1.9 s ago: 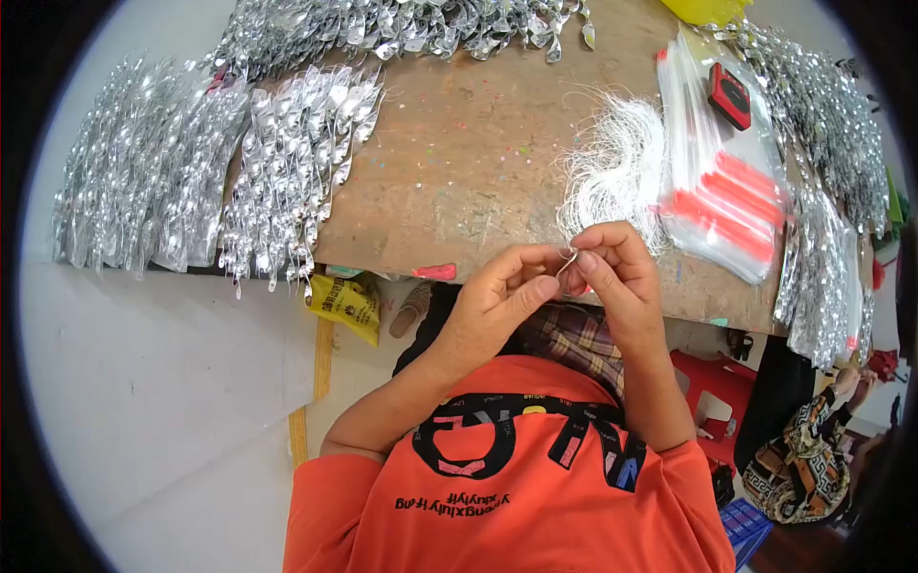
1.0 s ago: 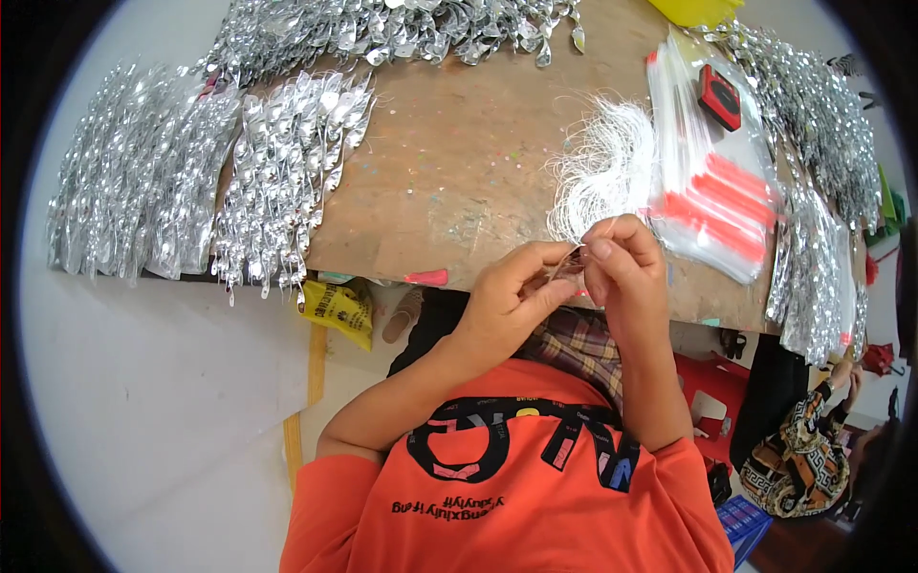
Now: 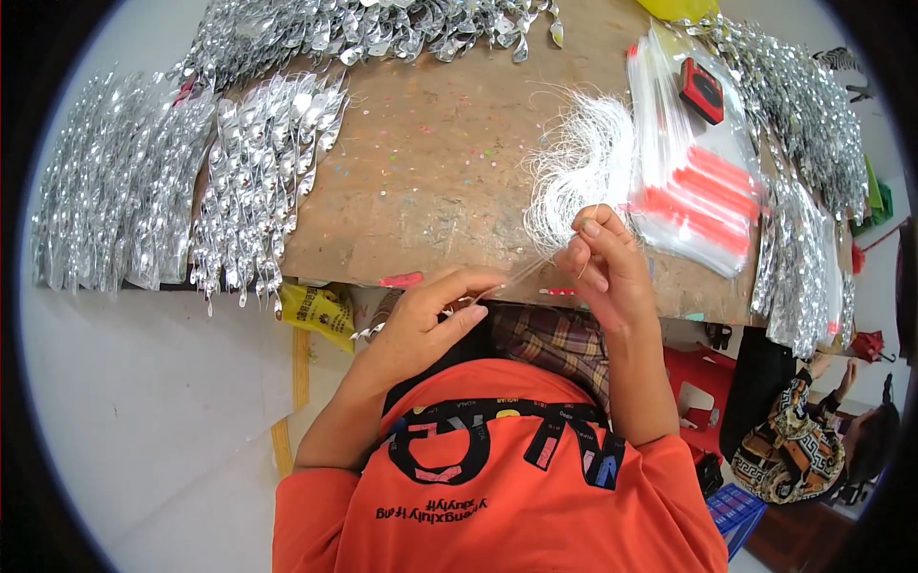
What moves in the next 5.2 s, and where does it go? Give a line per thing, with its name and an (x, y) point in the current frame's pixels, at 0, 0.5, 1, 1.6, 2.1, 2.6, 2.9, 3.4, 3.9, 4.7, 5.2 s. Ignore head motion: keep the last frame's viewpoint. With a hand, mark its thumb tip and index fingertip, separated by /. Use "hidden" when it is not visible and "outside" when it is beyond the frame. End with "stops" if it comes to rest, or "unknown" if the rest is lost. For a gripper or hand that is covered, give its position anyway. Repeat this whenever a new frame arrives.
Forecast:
silver spiral rod: (453, 305) (404, 311) (405, 310) (402, 309) (403, 311) (405, 311) (399, 314) (402, 314) (400, 311) (374, 210) (276, 217)
left hand: (483, 317)/(498, 286) (515, 289)/(518, 278) (511, 276)/(510, 271) (509, 275)/(520, 267) (510, 274)/(514, 272) (514, 280)/(519, 277) (511, 276)/(516, 273) (515, 277)/(520, 274) (524, 280)/(524, 273) (402, 206)/(401, 189) (284, 120)/(271, 106)
right hand: (590, 222)/(587, 223) (546, 268)/(545, 269) (546, 280)/(540, 262) (534, 275)/(536, 268) (537, 277)/(538, 270) (534, 278)/(535, 266) (547, 273)/(543, 260) (544, 275)/(546, 272) (580, 243)/(571, 244) (664, 205)/(653, 187) (595, 235)/(589, 222)

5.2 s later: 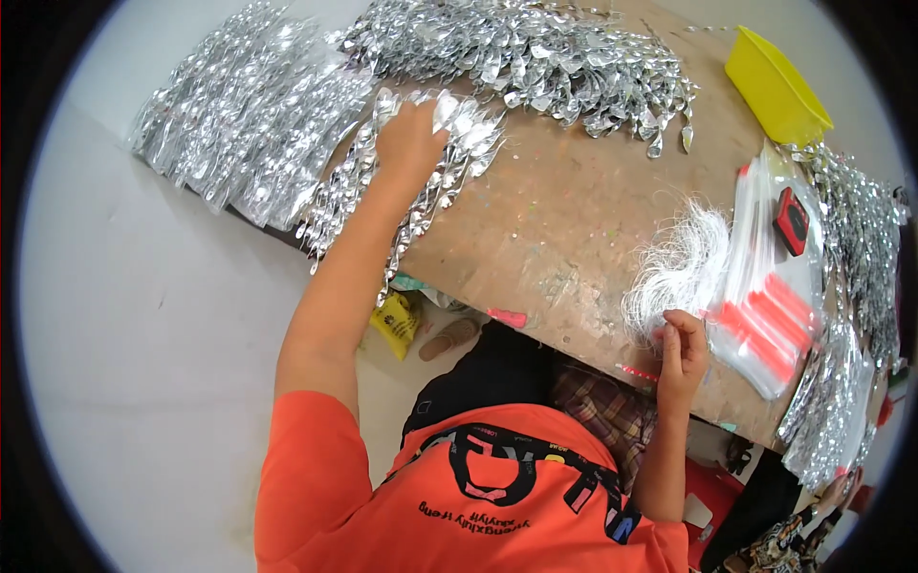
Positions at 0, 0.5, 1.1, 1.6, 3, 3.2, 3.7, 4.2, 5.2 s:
silver spiral rod: hidden hidden hidden (563, 63) (577, 303) (597, 319) (572, 300) (579, 300) (601, 324)
white string: hidden hidden hidden hidden (654, 330) (628, 330) (622, 323) (628, 324) (640, 327)
left hand: (440, 133)/(430, 114) (578, 119)/(569, 105) (555, 110)/(565, 109) (561, 89)/(570, 87) (604, 325)/(613, 297) (620, 340)/(625, 323) (598, 316)/(594, 315) (602, 321)/(598, 319) (611, 343)/(616, 339)
right hand: (672, 329)/(671, 317) (659, 328)/(657, 323) (668, 321)/(666, 314) (663, 328)/(663, 321) (670, 330)/(667, 324) (642, 335)/(642, 329) (645, 329)/(641, 326) (685, 323)/(690, 310) (651, 342)/(651, 340)

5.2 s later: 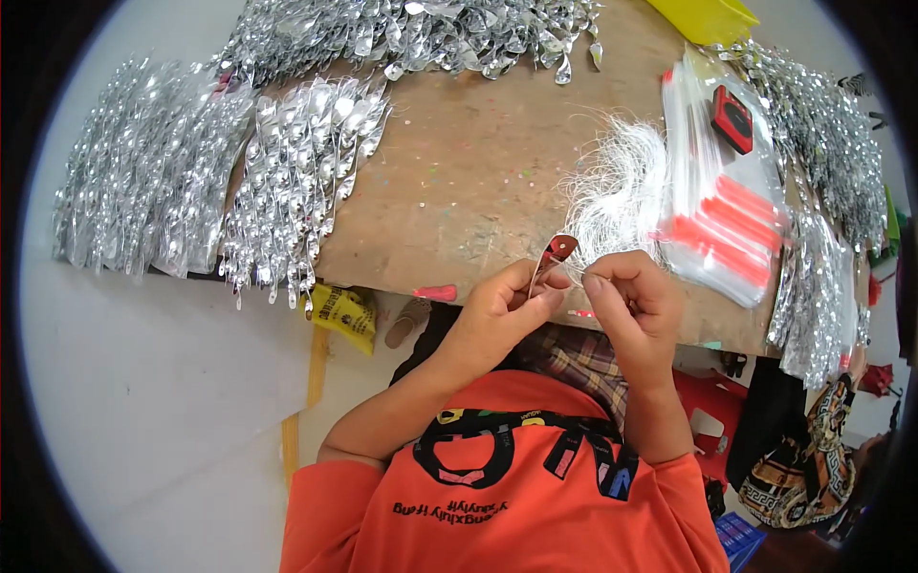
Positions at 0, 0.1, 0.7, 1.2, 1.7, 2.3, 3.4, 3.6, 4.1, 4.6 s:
silver spiral rod: (538, 275) (536, 275) (539, 279) (532, 306) (538, 301) hidden (515, 294) (536, 304) (499, 305) (554, 314)
white string: (581, 269) (578, 266) (575, 259) (584, 262) (572, 269) hidden hidden hidden (562, 286) (575, 290)
left hand: (553, 295)/(560, 287) (553, 295)/(562, 285) (558, 300)/(565, 275) (562, 315)/(570, 271) (549, 269)/(558, 270) (539, 307)/(545, 265) (503, 305)/(519, 283) (521, 314)/(538, 293) (500, 314)/(514, 291) (542, 340)/(557, 313)
right hand: (599, 283)/(597, 282) (597, 280)/(596, 279) (599, 275)/(602, 274) (592, 268)/(590, 261) (588, 279)/(585, 271) (583, 295)/(566, 296) (640, 288)/(627, 282) (660, 288)/(645, 285) (632, 264)/(618, 263) (597, 276)/(583, 276)

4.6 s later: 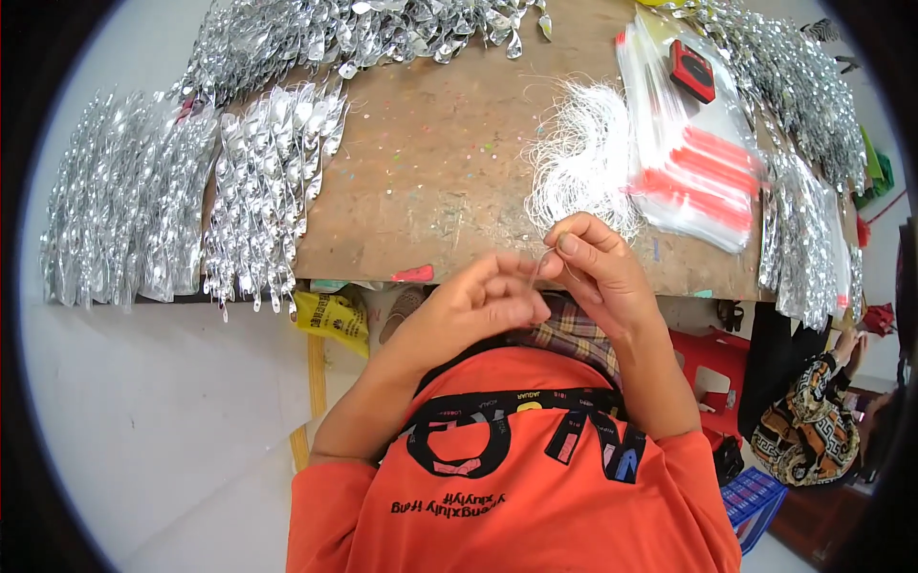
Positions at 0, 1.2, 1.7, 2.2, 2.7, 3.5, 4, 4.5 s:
silver spiral rod: (534, 278) hidden (425, 312) (420, 298) (413, 291) stops
white string: (551, 251) hidden (557, 285) (552, 258) (538, 253) (534, 255) (537, 263) (547, 252)
left hand: (524, 304)/(537, 277) (481, 329)/(479, 326) (529, 293)/(530, 285) (532, 277)/(535, 266) (516, 260)/(523, 251) (519, 258)/(525, 257) (521, 263)/(527, 261) (525, 268)/(527, 264)
right hand: (572, 234)/(557, 236) (582, 341)/(566, 328) (587, 294)/(584, 281) (561, 262)/(563, 252) (543, 257)/(543, 251) (548, 262)/(545, 249) (549, 266)/(546, 255) (579, 239)/(577, 238)

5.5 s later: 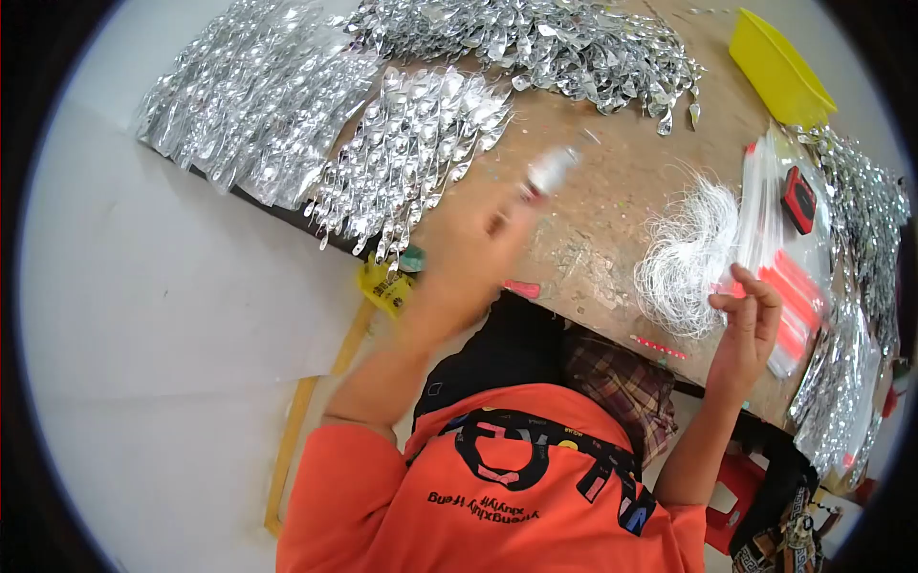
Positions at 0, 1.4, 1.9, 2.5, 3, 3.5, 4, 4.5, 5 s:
silver spiral rod: hidden (605, 68) (451, 202) (546, 196) (557, 245) (587, 271) (614, 305) (607, 307) (588, 323)
white string: hidden hidden hidden hidden (652, 216) (671, 236) (660, 298) (655, 294) (642, 302)
left hand: (522, 216)/(520, 206) (599, 82)/(614, 80) (354, 58)/(392, 50) (554, 223)/(559, 195) (568, 269)/(572, 249) (586, 290)/(597, 271) (613, 321)/(621, 295) (610, 322)/(618, 295) (610, 330)/(621, 303)
right hand: (755, 299)/(751, 281) (667, 316)/(667, 311) (680, 311)/(680, 304) (668, 238)/(667, 232) (660, 211)/(661, 212) (684, 239)/(682, 242) (672, 304)/(674, 284) (667, 301)/(669, 274) (664, 301)/(664, 283)

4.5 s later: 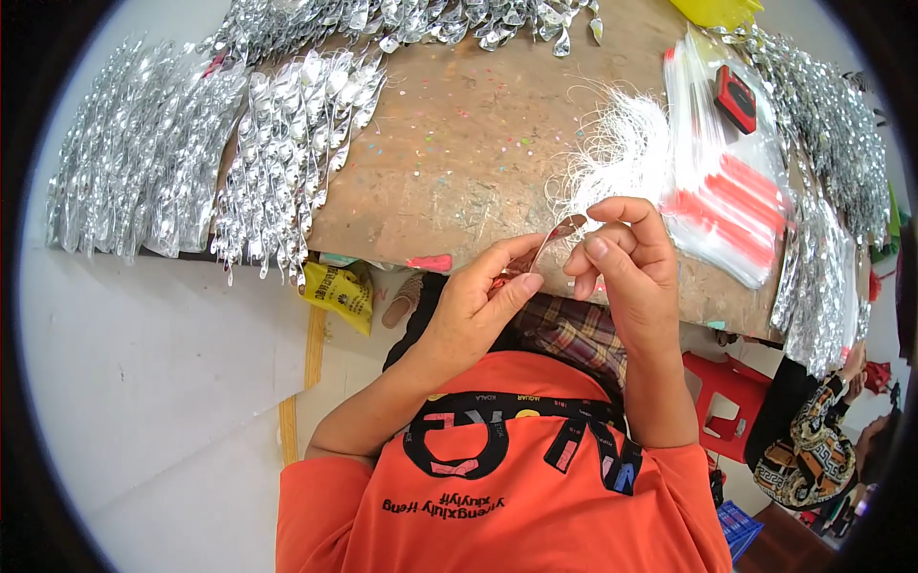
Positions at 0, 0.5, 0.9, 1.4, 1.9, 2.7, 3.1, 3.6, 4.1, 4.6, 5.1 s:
silver spiral rod: (531, 261) (513, 284) (551, 290) (563, 290) (412, 311) (452, 297) (448, 308) (411, 326) (418, 317) stops
white string: (582, 235) (569, 248) (566, 265) (576, 252) (591, 252) (543, 251) (543, 264) (555, 269) (540, 272) (562, 270) (549, 270)
left hand: (537, 278)/(542, 244) (539, 287)/(548, 252) (543, 276)/(554, 268) (556, 258)/(563, 249) (536, 288)/(561, 246) (471, 304)/(485, 264) (475, 314)/(487, 274) (539, 299)/(539, 273) (529, 279)/(530, 273) (532, 282)/(540, 270) (530, 274)/(538, 268)
right hand: (598, 241)/(595, 209) (595, 242)/(591, 220) (583, 278)/(580, 265) (586, 264)/(579, 264) (615, 215)/(610, 220) (600, 208)/(599, 217) (598, 215)/(597, 224) (569, 252)/(571, 254) (561, 276)/(554, 261) (563, 272)/(565, 261) (555, 276)/(556, 272)

